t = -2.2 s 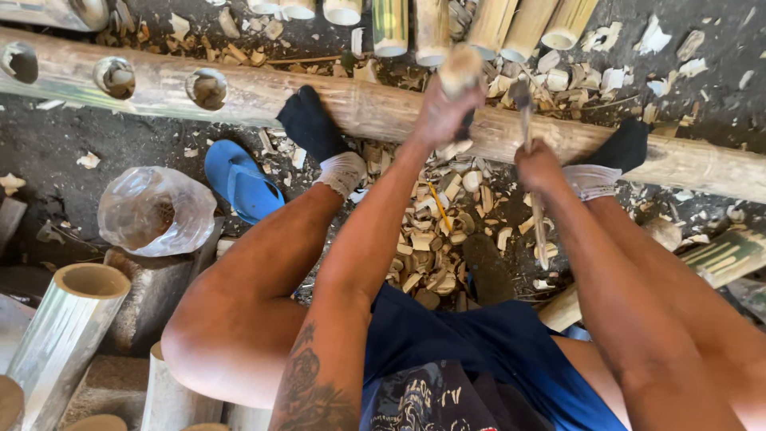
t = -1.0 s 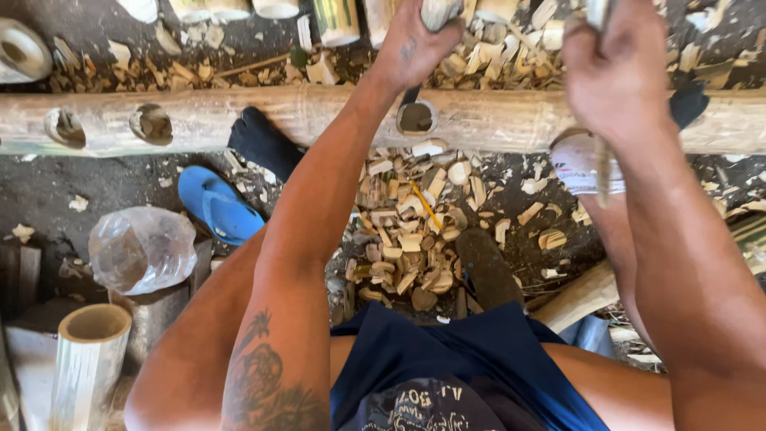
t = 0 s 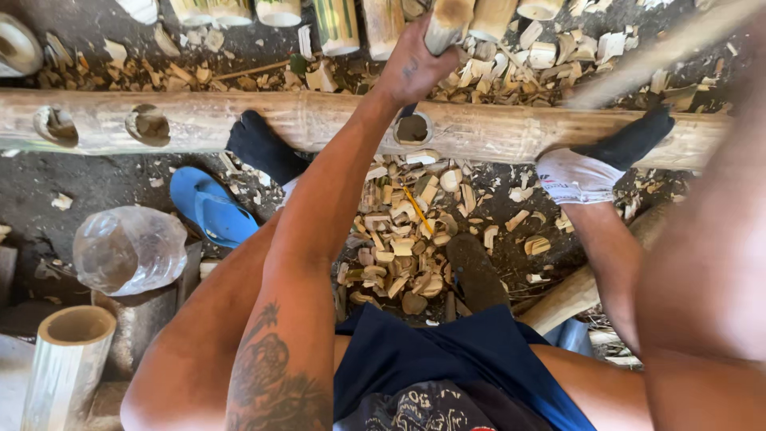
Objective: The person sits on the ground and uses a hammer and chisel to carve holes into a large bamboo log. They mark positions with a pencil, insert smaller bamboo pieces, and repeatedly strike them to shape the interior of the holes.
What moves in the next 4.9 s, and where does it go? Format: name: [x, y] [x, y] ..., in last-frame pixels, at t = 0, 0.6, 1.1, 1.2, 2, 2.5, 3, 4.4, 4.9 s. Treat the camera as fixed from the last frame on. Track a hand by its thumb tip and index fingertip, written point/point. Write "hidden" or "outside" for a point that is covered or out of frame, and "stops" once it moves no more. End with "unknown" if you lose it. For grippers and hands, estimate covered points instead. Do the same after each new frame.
claw hammer with wooden handle: [676, 46] [473, 94] [552, 116] [567, 113] [700, 128] [644, 155] [505, 141] [436, 154] [444, 140]
chisel with wooden handle: [432, 57] [424, 100] [433, 74] [433, 73] [434, 79] [433, 87] [451, 124] [398, 146] [406, 124]
left hand: [457, 60]/[454, 36] [451, 93]/[449, 92] [463, 69]/[458, 27] [458, 64]/[454, 28] [452, 74]/[454, 35] [452, 80]/[451, 44] [477, 128]/[475, 92] [429, 136]/[408, 94] [435, 123]/[425, 90]
right hand: [549, 44]/[561, 17] [496, 129]/[500, 106] [542, 152]/[542, 145] [552, 149]/[553, 139] [613, 66]/[625, 42] [581, 74]/[593, 43] [500, 169]/[503, 160] [465, 179]/[467, 162] [471, 150]/[480, 110]

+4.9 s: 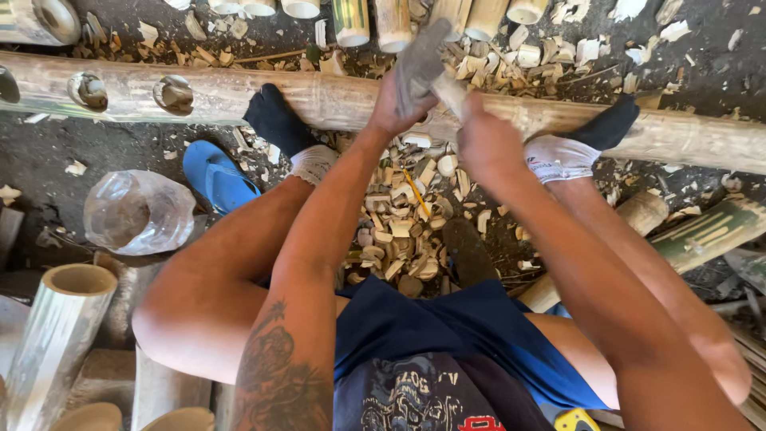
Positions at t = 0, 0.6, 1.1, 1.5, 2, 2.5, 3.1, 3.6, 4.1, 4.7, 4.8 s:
claw hammer with wooden handle: [449, 92] [458, 121] [522, 137] [543, 98] [529, 62] [484, 97] [506, 144] [515, 160] [543, 106] outside [670, 63]
chisel with wooden handle: [409, 96] [414, 103] [423, 77] [395, 90] [388, 102] [391, 96] [395, 90] [401, 30] [426, 30] [443, 48] [448, 53]
left hand: [436, 95]/[428, 64] [446, 101]/[441, 71] [453, 78]/[437, 44] [423, 84]/[408, 67] [426, 110]/[413, 89] [427, 114]/[414, 94] [421, 89]/[411, 73] [421, 20]/outside outside [470, 38]/[452, 8] [475, 47]/[457, 17]
right hand: [472, 100]/[481, 63] [472, 155]/[477, 142] [514, 161]/[515, 154] [527, 125]/[538, 110] [522, 117]/[529, 79] [487, 139]/[493, 116] [501, 167]/[501, 158] [506, 168]/[505, 167] [530, 134]/[529, 126] [560, 18]/outside outside

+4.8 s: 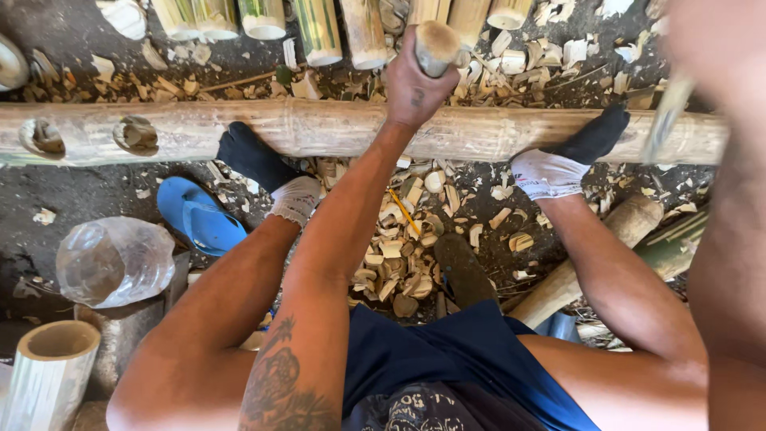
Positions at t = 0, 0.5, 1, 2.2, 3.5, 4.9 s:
claw hammer with wooden handle: [670, 108] [681, 125] [511, 136] [512, 86] [486, 159] [636, 222]
chisel with wooden handle: [429, 72] [429, 89] [430, 114] [417, 94] [370, 109] [418, 138]
left hand: [457, 64]/[436, 34] [461, 84]/[442, 58] [455, 108]/[419, 80] [448, 98]/[429, 66] [389, 91]/[360, 76] [451, 146]/[446, 107]
right hand: [587, 29]/outside [612, 50]/outside [506, 160]/[513, 146] [508, 114]/[516, 84] [488, 182]/[495, 170] [499, 185]/[513, 168]

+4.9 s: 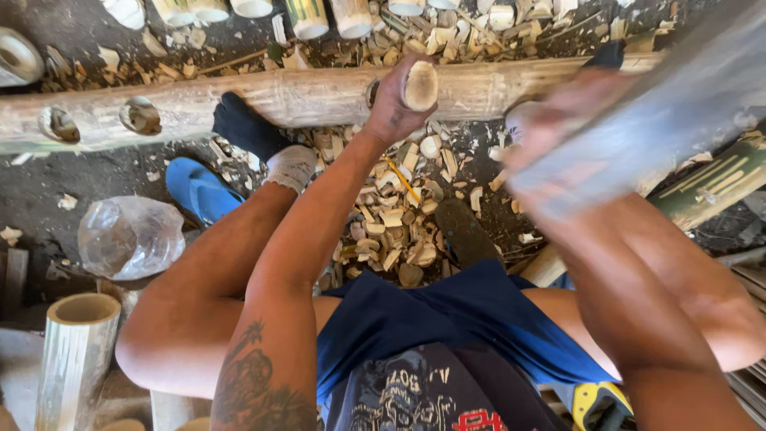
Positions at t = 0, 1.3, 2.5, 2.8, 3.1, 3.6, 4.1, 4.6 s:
claw hammer with wooden handle: [622, 150] [497, 113] [509, 66] [447, 102] [565, 57] [490, 103] [497, 93] [492, 68]
chisel with wooden handle: [407, 93] [354, 42] [401, 74] [389, 93] [400, 88] [402, 71] [403, 63] [404, 73]
left hand: [441, 100]/[432, 58] [377, 16]/outside [445, 89]/[435, 38] [434, 86]/[432, 55] [425, 100]/[418, 56] [437, 67]/[416, 32] [440, 64]/[426, 37] [440, 81]/[420, 39]
right hand: [484, 127]/[496, 106] [497, 137]/[498, 125] [519, 106]/[531, 86] [467, 123]/[476, 104] [524, 83]/[537, 63] [490, 129]/[498, 113] [498, 120]/[503, 105] [492, 104]/[503, 85]

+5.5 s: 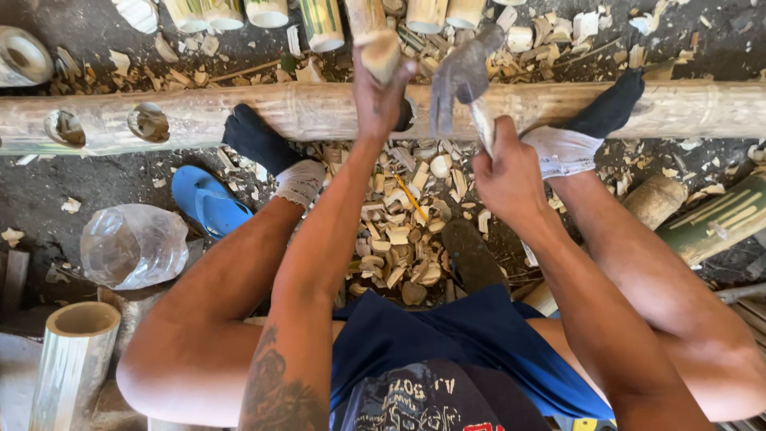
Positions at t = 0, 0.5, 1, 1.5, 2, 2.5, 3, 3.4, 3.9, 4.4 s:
claw hammer with wooden handle: [481, 123] [481, 122] [474, 91] [412, 50] [481, 75] [486, 138] [502, 150] [479, 147] [508, 76] [435, 66]
chisel with wooden handle: [387, 78] [375, 80] [365, 74] [375, 87] [389, 103] [404, 120] [398, 120] [370, 73] [393, 71] [377, 94]
left hand: [409, 60]/[382, 43] [397, 56]/[381, 49] [389, 63]/[387, 63] [399, 72]/[390, 67] [417, 96]/[418, 79] [432, 123]/[416, 108] [418, 124]/[407, 111] [384, 48]/[357, 38] [422, 65]/[395, 35] [403, 93]/[389, 76]
right hand: [487, 151]/[496, 136] [483, 146]/[488, 133] [481, 126]/[484, 114] [450, 92]/[453, 68] [479, 105]/[483, 74] [475, 151]/[495, 124] [499, 165]/[514, 145] [484, 168]/[493, 148] [506, 99]/[515, 81] [477, 114]/[481, 83]

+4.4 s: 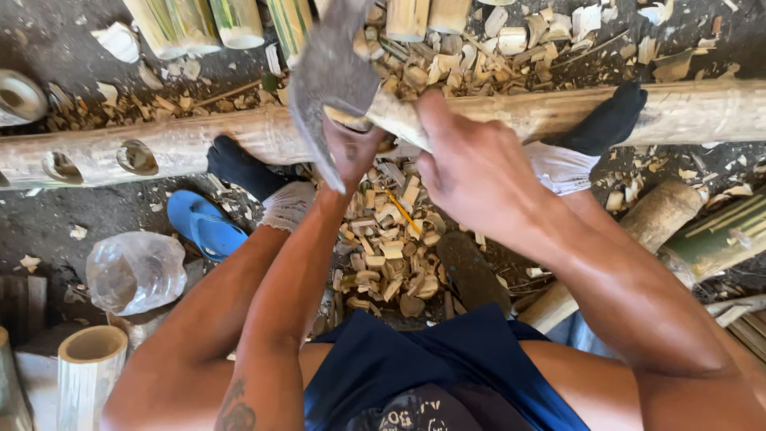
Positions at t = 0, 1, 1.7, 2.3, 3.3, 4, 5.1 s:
claw hammer with wooden handle: [395, 117] [447, 163] [458, 188] [460, 237] [454, 276] [418, 242] [423, 265]
chisel with wooden handle: [357, 129] [370, 121] [376, 159] [356, 115] [403, 190] [391, 189] [408, 184]
left hand: [383, 126]/[368, 111] [401, 115]/[375, 99] [404, 162]/[386, 135] [374, 104]/[330, 88] [408, 221]/[426, 202] [406, 211]/[414, 192] [404, 214]/[427, 206]
right hand: [443, 160]/[443, 133] [459, 188]/[467, 171] [471, 215]/[480, 194] [466, 248]/[462, 227] [439, 276]/[444, 257] [420, 270]/[440, 263] [425, 279]/[440, 265]

